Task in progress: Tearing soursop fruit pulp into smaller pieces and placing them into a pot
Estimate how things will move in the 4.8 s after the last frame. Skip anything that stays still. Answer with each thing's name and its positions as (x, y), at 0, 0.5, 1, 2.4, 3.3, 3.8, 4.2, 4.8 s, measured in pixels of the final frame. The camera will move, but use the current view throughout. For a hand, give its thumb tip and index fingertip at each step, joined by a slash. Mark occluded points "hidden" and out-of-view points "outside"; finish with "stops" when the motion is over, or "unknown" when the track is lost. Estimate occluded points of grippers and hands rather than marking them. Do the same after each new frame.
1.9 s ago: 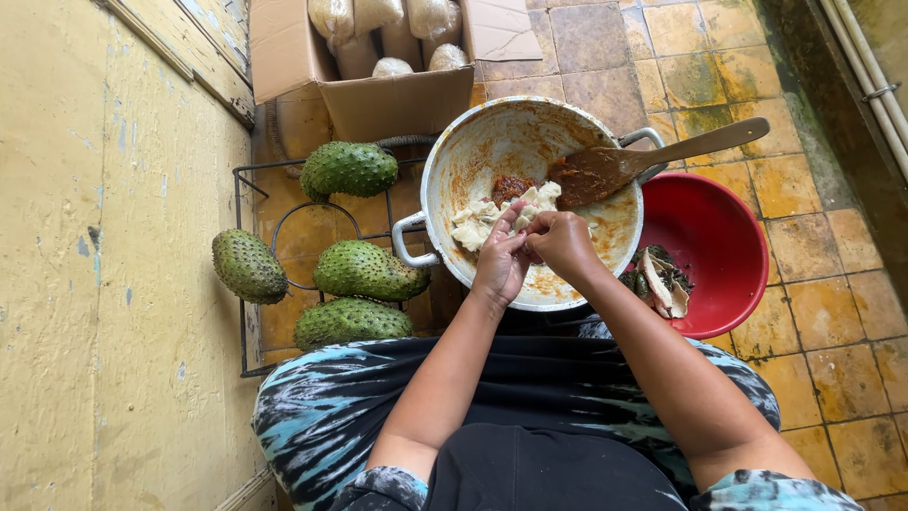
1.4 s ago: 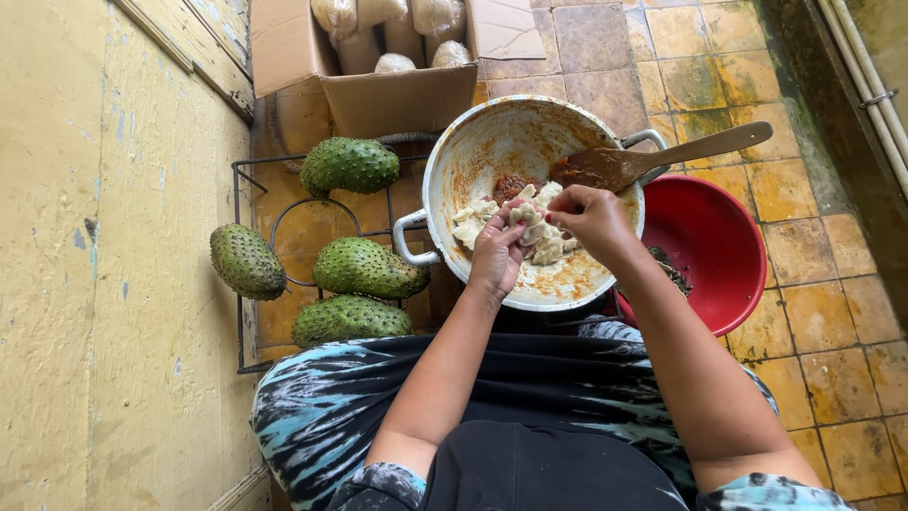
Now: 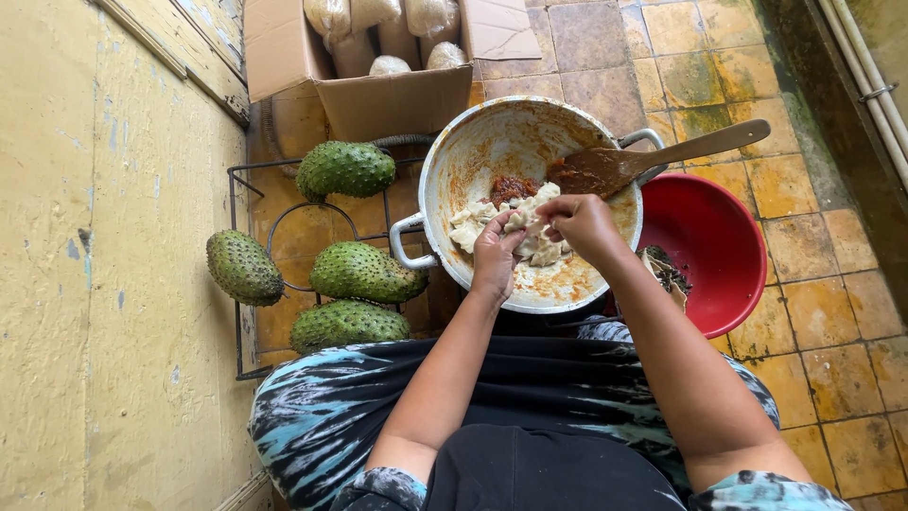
white soursop pulp piece: (519, 224) (521, 233) (521, 233) (526, 243) (534, 255) (540, 255) (536, 257) (533, 258)
left hand: (524, 232)/(516, 216) (538, 233)/(531, 225) (538, 237)/(530, 227) (548, 241)/(553, 231) (547, 250)/(552, 253) (543, 247)/(549, 231) (548, 254)/(558, 237) (542, 257)/(563, 248)
right hand: (554, 222)/(541, 218) (533, 233)/(531, 229) (538, 234)/(529, 232) (535, 242)/(531, 232) (536, 242)/(536, 242) (565, 214)/(555, 208) (533, 253)/(530, 246) (527, 251)/(533, 244)

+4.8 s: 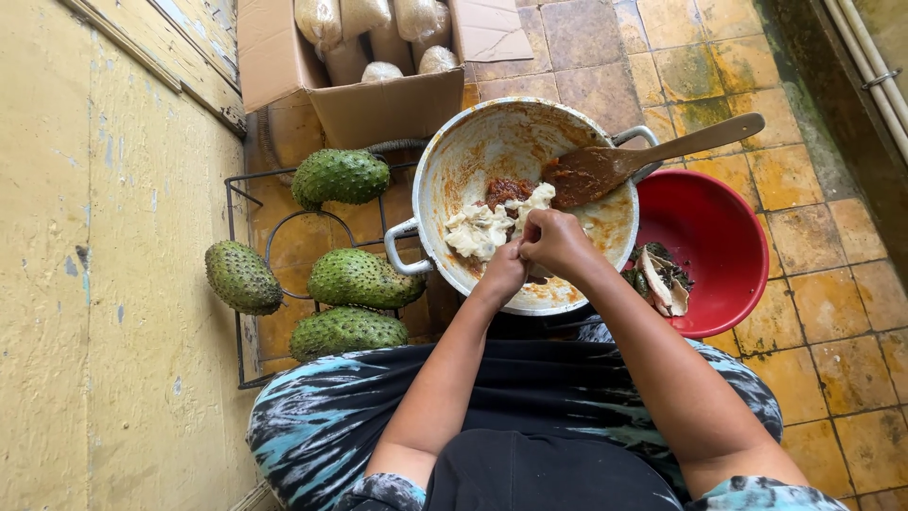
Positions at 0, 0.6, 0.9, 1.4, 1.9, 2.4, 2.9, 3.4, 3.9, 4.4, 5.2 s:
white soursop pulp piece: (527, 259) (524, 259) (510, 257) (513, 241) (510, 234) (509, 231) (510, 231) (516, 237) (532, 253) (539, 245) (541, 233)
left hand: (536, 258)/(557, 249) (529, 246)/(539, 232) (512, 225)/(518, 236) (521, 233)/(520, 223) (536, 236)/(525, 216) (531, 238)/(522, 215) (533, 233)/(525, 220) (532, 233)/(525, 224) (530, 223)/(539, 226) (523, 228)/(540, 223) (531, 239)/(536, 237)
right hand: (522, 253)/(529, 245) (553, 225)/(543, 222) (530, 262)/(521, 252) (537, 228)/(530, 224) (535, 231)/(535, 227) (532, 236)/(534, 237) (536, 243)/(530, 237) (566, 231)/(555, 228) (702, 237)/(696, 228) (539, 219)/(532, 227) (540, 237)/(537, 227)

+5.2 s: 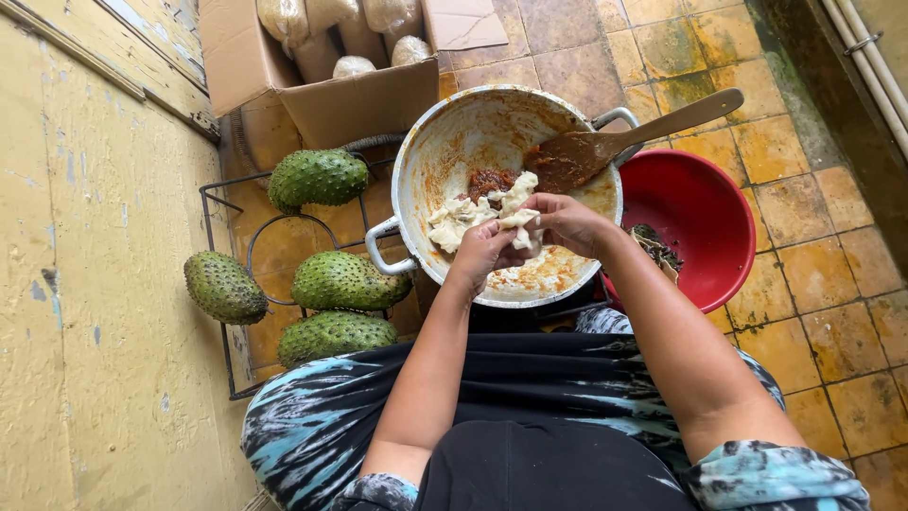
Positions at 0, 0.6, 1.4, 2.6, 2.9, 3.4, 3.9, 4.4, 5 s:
large white soursop pulp clump: (454, 223) (454, 223) (454, 223) (454, 223) (443, 225) (434, 220) (434, 205) (463, 208) (469, 220)
left hand: (516, 230)/(521, 226) (507, 252)/(514, 215) (516, 219)/(514, 207) (454, 225)/(451, 202) (443, 229)/(439, 206) (441, 231)/(436, 209) (459, 204)/(448, 207) (478, 223)/(472, 205) (459, 230)/(444, 212)
right hand: (525, 226)/(522, 216) (531, 221)/(527, 208) (523, 216)/(518, 208) (526, 222)/(517, 212) (475, 248)/(451, 220) (460, 240)/(455, 221) (462, 233)/(455, 208) (481, 233)/(475, 199) (507, 194)/(513, 168)

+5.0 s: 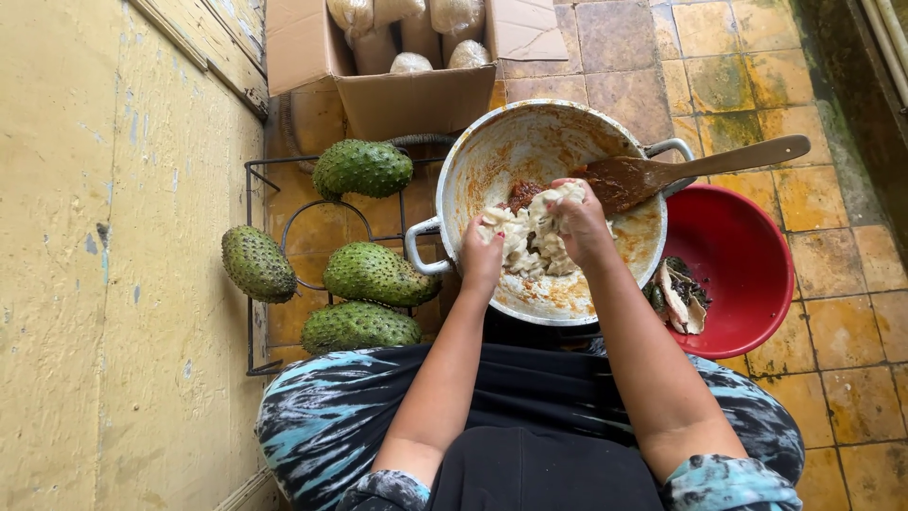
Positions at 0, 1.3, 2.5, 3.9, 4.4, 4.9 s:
large white soursop pulp clump: (519, 231) (542, 247) (548, 261) (541, 254) (544, 258) (534, 250)
left hand: (495, 239)/(482, 218) (535, 226)/(544, 213) (539, 243)/(545, 241) (533, 237)/(536, 238) (538, 239)/(542, 233) (519, 223)/(529, 218)
right hand: (549, 209)/(558, 184) (554, 229)/(542, 218) (545, 237)/(549, 236) (532, 241)/(538, 230) (536, 241)/(540, 234) (563, 229)/(557, 220)

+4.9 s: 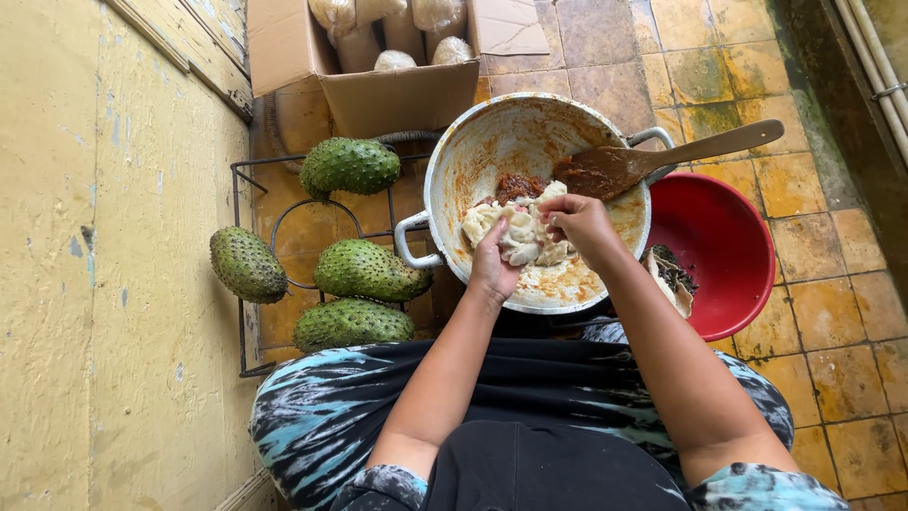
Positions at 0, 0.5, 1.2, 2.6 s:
left hand: (506, 217)/(516, 212) (516, 225)/(532, 214) stops
right hand: (551, 222)/(544, 213) (521, 238)/(523, 231) stops

